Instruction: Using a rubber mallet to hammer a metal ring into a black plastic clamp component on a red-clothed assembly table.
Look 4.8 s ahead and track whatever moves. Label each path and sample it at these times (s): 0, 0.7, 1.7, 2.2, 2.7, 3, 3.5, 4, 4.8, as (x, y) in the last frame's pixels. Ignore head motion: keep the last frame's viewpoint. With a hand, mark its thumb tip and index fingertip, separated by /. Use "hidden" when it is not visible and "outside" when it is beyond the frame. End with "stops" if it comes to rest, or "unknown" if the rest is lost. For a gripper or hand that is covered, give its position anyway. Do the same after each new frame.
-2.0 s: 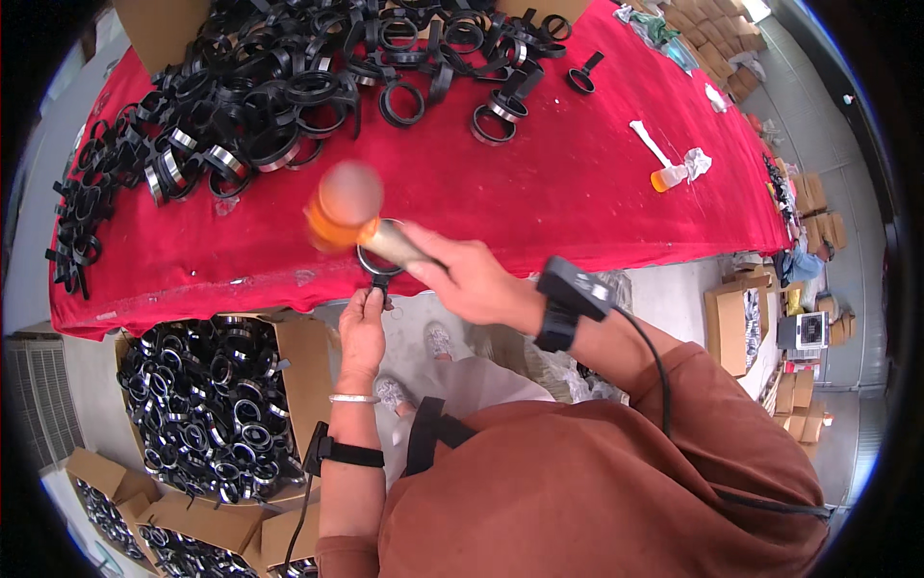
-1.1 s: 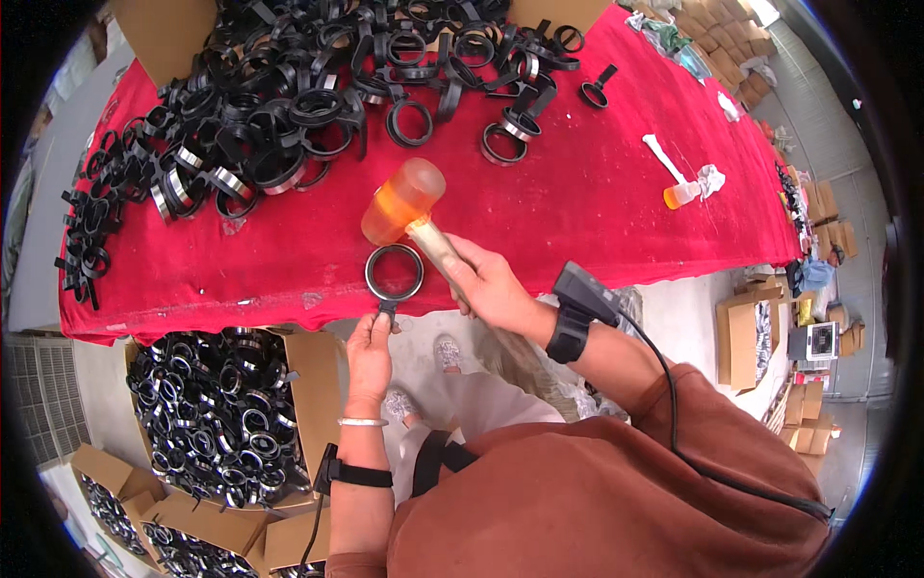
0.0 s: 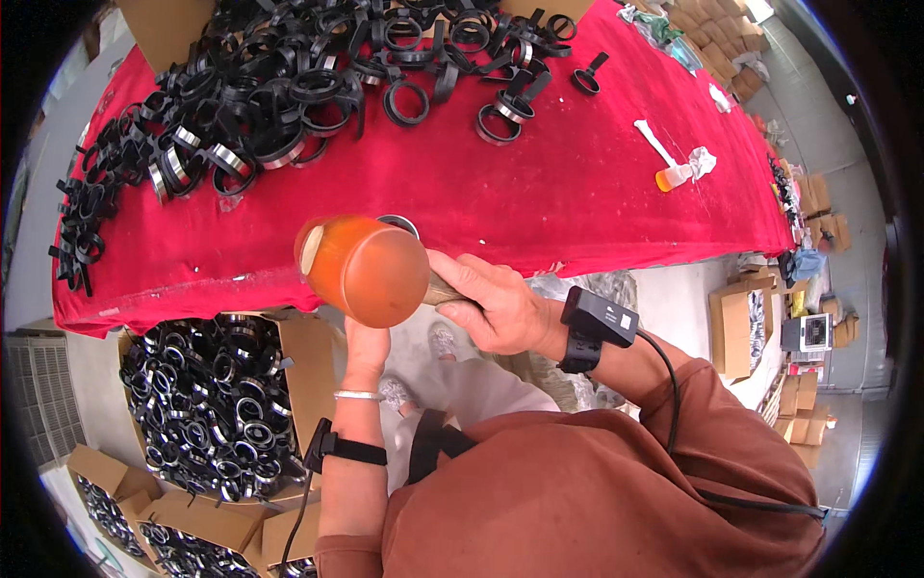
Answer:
orange rubber mallet with wooden handle: (390, 275) (511, 229) (557, 251) (609, 125) (533, 45) (508, 61) (541, 147) (418, 201) (439, 156)
black clamp with metal ring: (397, 227) (317, 331) hidden hidden hidden hidden hidden hidden hidden
black clamp with metal ring: (498, 124) (498, 124) (500, 134) (440, 138) (385, 181) (383, 186) (347, 193) (321, 231) (503, 137)
black clamp with metal ring: (515, 105) (515, 105) (515, 105) (504, 167) (451, 229) (469, 234) (469, 234) (469, 234) (422, 212)
black clamp with metal ring: (520, 53) (520, 53) (520, 53) (520, 53) (498, 79) (482, 99) (556, 142) stops
left hand: (378, 284)/(389, 293) (314, 376)/(323, 373) (492, 132)/(497, 114) (431, 167)/(421, 153) (385, 210)/(382, 215) (398, 205)/(385, 210) (333, 210)/(340, 206) (323, 253)/(326, 245) (328, 224)/(366, 232)
right hand: (446, 306)/(429, 243) (533, 271)/(524, 238) (577, 287)/(565, 268) (593, 144)/(592, 148) (519, 54)/(520, 64) (511, 95)/(499, 91) (569, 209)/(545, 188) (465, 249)/(470, 228) (433, 236)/(438, 226)

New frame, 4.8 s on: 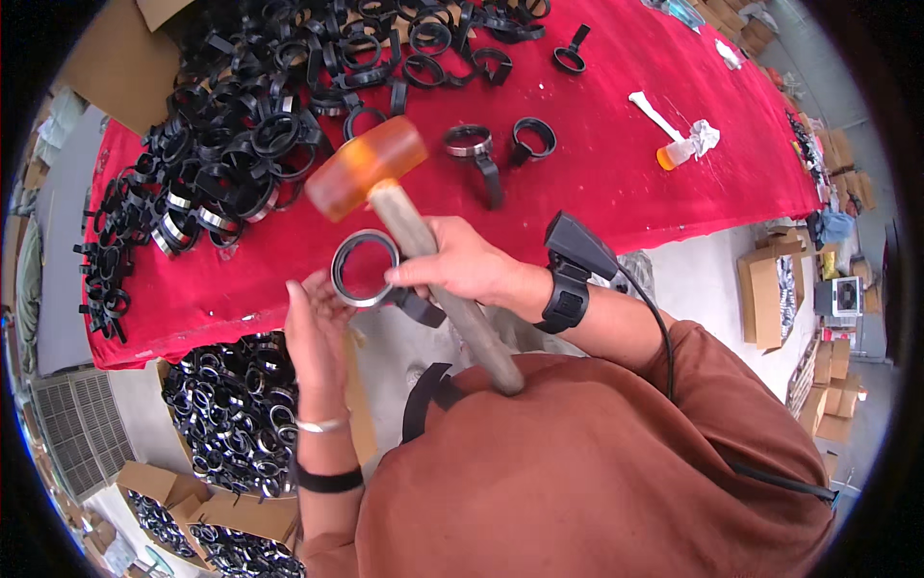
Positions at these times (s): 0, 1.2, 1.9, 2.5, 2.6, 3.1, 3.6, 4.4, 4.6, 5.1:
orange rubber mallet with wooden handle: (387, 198) (434, 307) (303, 270) (333, 259) (346, 261) (401, 264) (401, 253) (448, 236) (465, 245) (424, 319)
black clamp with metal ring: (367, 269) (373, 277) (372, 288) (375, 284) (372, 282) (354, 275) (368, 274) (355, 269) (367, 269) (369, 270)
left hand: (301, 278)/(340, 273) (368, 293)/(384, 310) (374, 296)/(386, 307) (376, 297)/(381, 311) (375, 293)/(381, 307) (347, 291)/(355, 302) (359, 293)/(367, 294) (359, 307)/(362, 301) (369, 301)/(381, 301) (376, 302)/(388, 303)
right hand: (388, 281)/(398, 264) (485, 346)/(470, 304) (383, 316)/(351, 260) (403, 300)/(382, 248) (404, 293)/(393, 250) (427, 317)/(442, 298) (417, 305)/(431, 297) (461, 291)/(481, 277) (477, 294)/(487, 276) (470, 345)/(459, 304)

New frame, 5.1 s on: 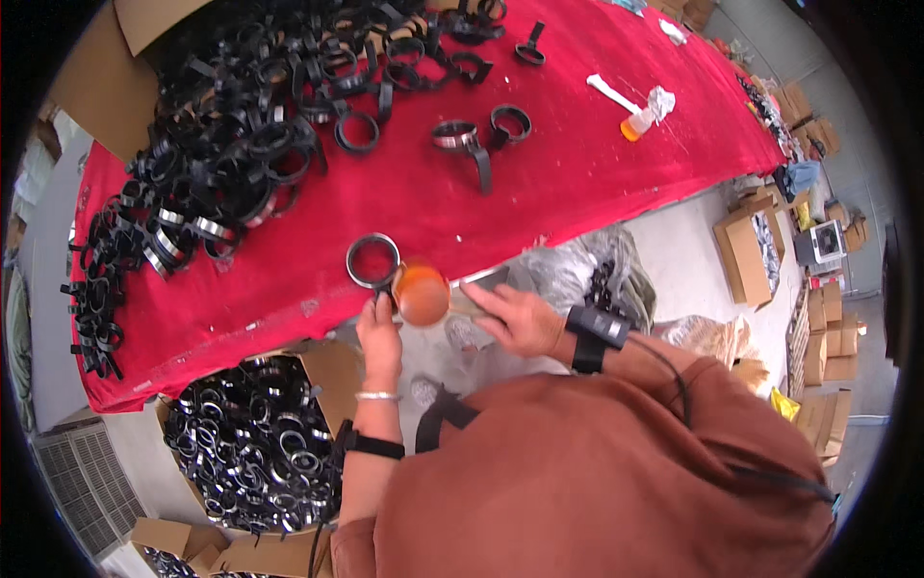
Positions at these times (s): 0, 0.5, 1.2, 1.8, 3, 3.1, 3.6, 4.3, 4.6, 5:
orange rubber mallet with wooden handle: (435, 296) (349, 222) (441, 247) (350, 249) (375, 314) (390, 306) (502, 241) (543, 244) (543, 269) (586, 271)
black clamp with metal ring: (372, 260) (377, 259) (376, 262) (379, 269) (394, 251) (389, 250) (384, 255) (246, 488) hidden hidden
left hand: (381, 294)/(393, 295) (387, 293)/(397, 297) (384, 295)/(396, 299) (388, 295)/(401, 305) (400, 294)/(388, 285) (406, 286)/(393, 279) (392, 290)/(404, 297) (256, 484)/(250, 495) (368, 326)/(362, 321) (475, 170)/(465, 185)
right hand: (483, 316)/(466, 275) (403, 249)/(383, 213) (466, 283)/(460, 238) (404, 266)/(379, 230) (449, 331)/(412, 298) (453, 327)/(422, 292) (528, 288)/(522, 252) (570, 281)/(563, 256) (565, 304)/(560, 277) (600, 307)/(597, 286)

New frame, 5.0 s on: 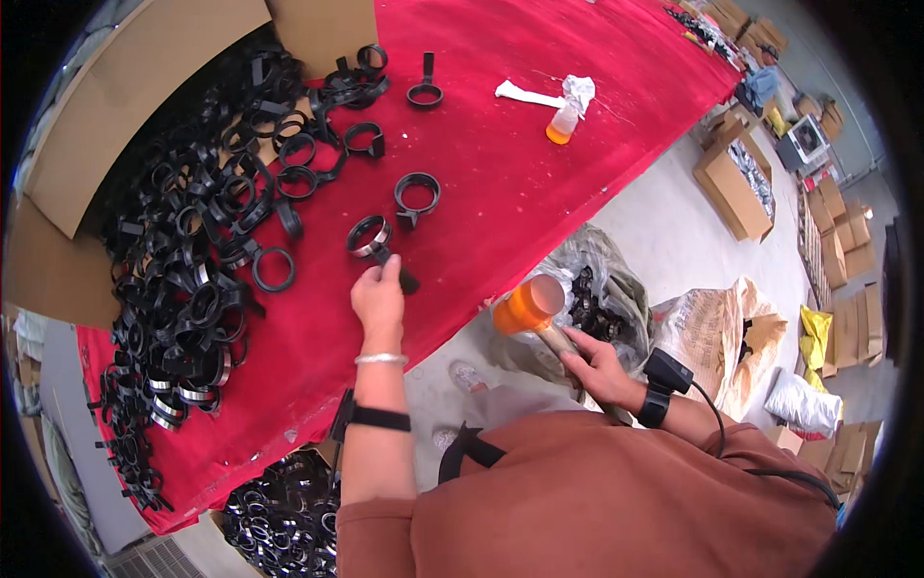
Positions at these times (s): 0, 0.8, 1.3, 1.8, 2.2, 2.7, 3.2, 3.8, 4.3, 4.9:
orange rubber mallet with wooden handle: (541, 321) (390, 371) (316, 415) (231, 345) (282, 354) (302, 311) (405, 379) (431, 329) (407, 382) (308, 355)
black clamp with metal ring: (370, 237) (345, 369) (363, 400) (348, 368) stops
left hand: (395, 259)/(394, 273) (364, 397)/(380, 398) (367, 391)/(380, 388) (365, 391)/(382, 397) (363, 390)/(381, 397) (365, 397)/(380, 403) (363, 393)/(379, 399) (356, 388)/(372, 389) (346, 379)/(373, 385) (347, 377)/(373, 383)
right hand: (562, 358)/(559, 330) (442, 406)/(416, 363) (381, 433)/(335, 399) (320, 400)/(283, 339) (352, 363)/(318, 329) (368, 360)/(339, 308) (452, 401)/(431, 360) (469, 386)/(461, 351) (461, 410)/(440, 376) (361, 372)/(341, 338)

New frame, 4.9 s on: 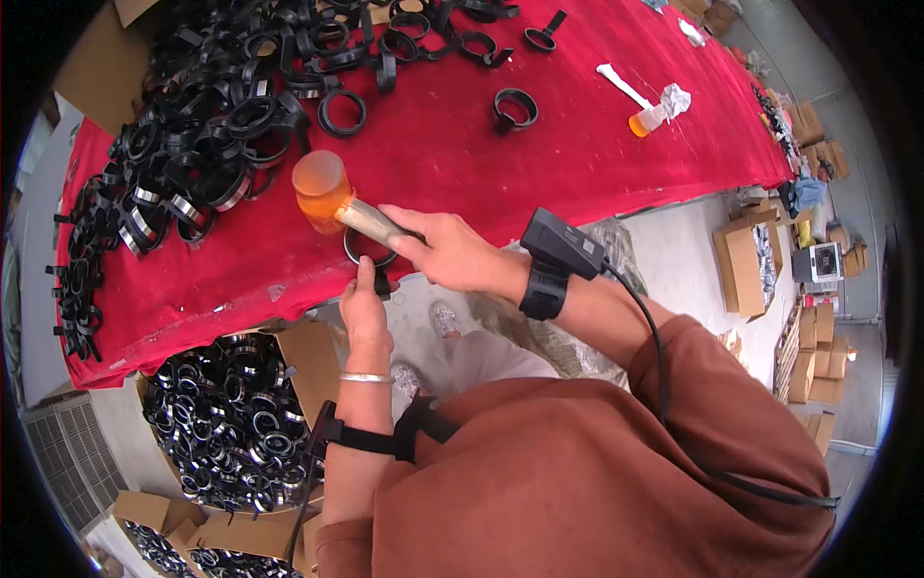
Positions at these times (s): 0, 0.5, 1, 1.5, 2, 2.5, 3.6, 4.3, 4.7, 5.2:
orange rubber mallet with wooden handle: (344, 207) (383, 154) (437, 245) (496, 218) (485, 225) (322, 233) (494, 248) (596, 267) (590, 228) (445, 229)
black clamp with metal ring: (370, 244) (370, 247) (371, 244) (279, 413) (360, 256) (351, 259) (247, 427) hidden hidden hidden
black clamp with metal ring: (514, 110) (514, 110) (514, 110) (514, 110) (514, 110) (514, 110) (514, 110) (514, 110) (440, 165) (396, 249)
left hand: (363, 257)/(384, 276) (361, 264)/(379, 283) (364, 260)/(383, 281) (290, 430)/(299, 438) (358, 286)/(348, 290) (346, 280)/(333, 293) (256, 456)/(249, 459) (544, 165)/(558, 143) (420, 199)/(419, 218) (395, 289)/(406, 295)
right hand: (399, 244)/(387, 204) (433, 232)/(422, 193) (478, 292)/(470, 251) (524, 266)/(517, 236) (510, 277)/(503, 250) (395, 282)/(374, 229) (532, 296)/(515, 266) (605, 311)/(594, 295) (602, 279)/(591, 260) (490, 280)/(483, 242)

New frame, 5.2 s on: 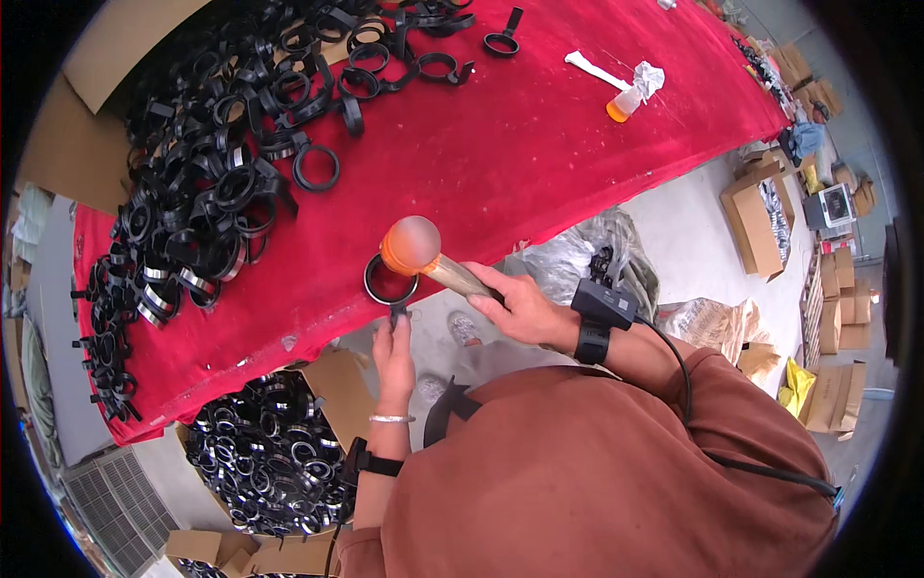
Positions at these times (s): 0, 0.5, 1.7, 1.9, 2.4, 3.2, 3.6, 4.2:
orange rubber mallet with wooden handle: (427, 259) (464, 279) (378, 235) (348, 286) (445, 308) (482, 253) (472, 287) (473, 267)
black clamp with metal ring: (390, 280) (392, 269) (390, 270) (398, 307) (394, 264) stops
left hand: (395, 317)/(409, 320) (391, 287)/(410, 305) (386, 308)/(400, 316) (385, 307)/(400, 316) (386, 303)/(402, 309) (397, 302)/(412, 310) (397, 302)/(413, 309) (391, 285)/(411, 302)
right hand: (477, 301)/(466, 263) (513, 319)/(502, 275) (448, 280)/(436, 242) (419, 311)/(390, 263) (488, 331)/(473, 298) (496, 313)/(495, 260) (492, 327)/(488, 280) (496, 314)/(497, 293)

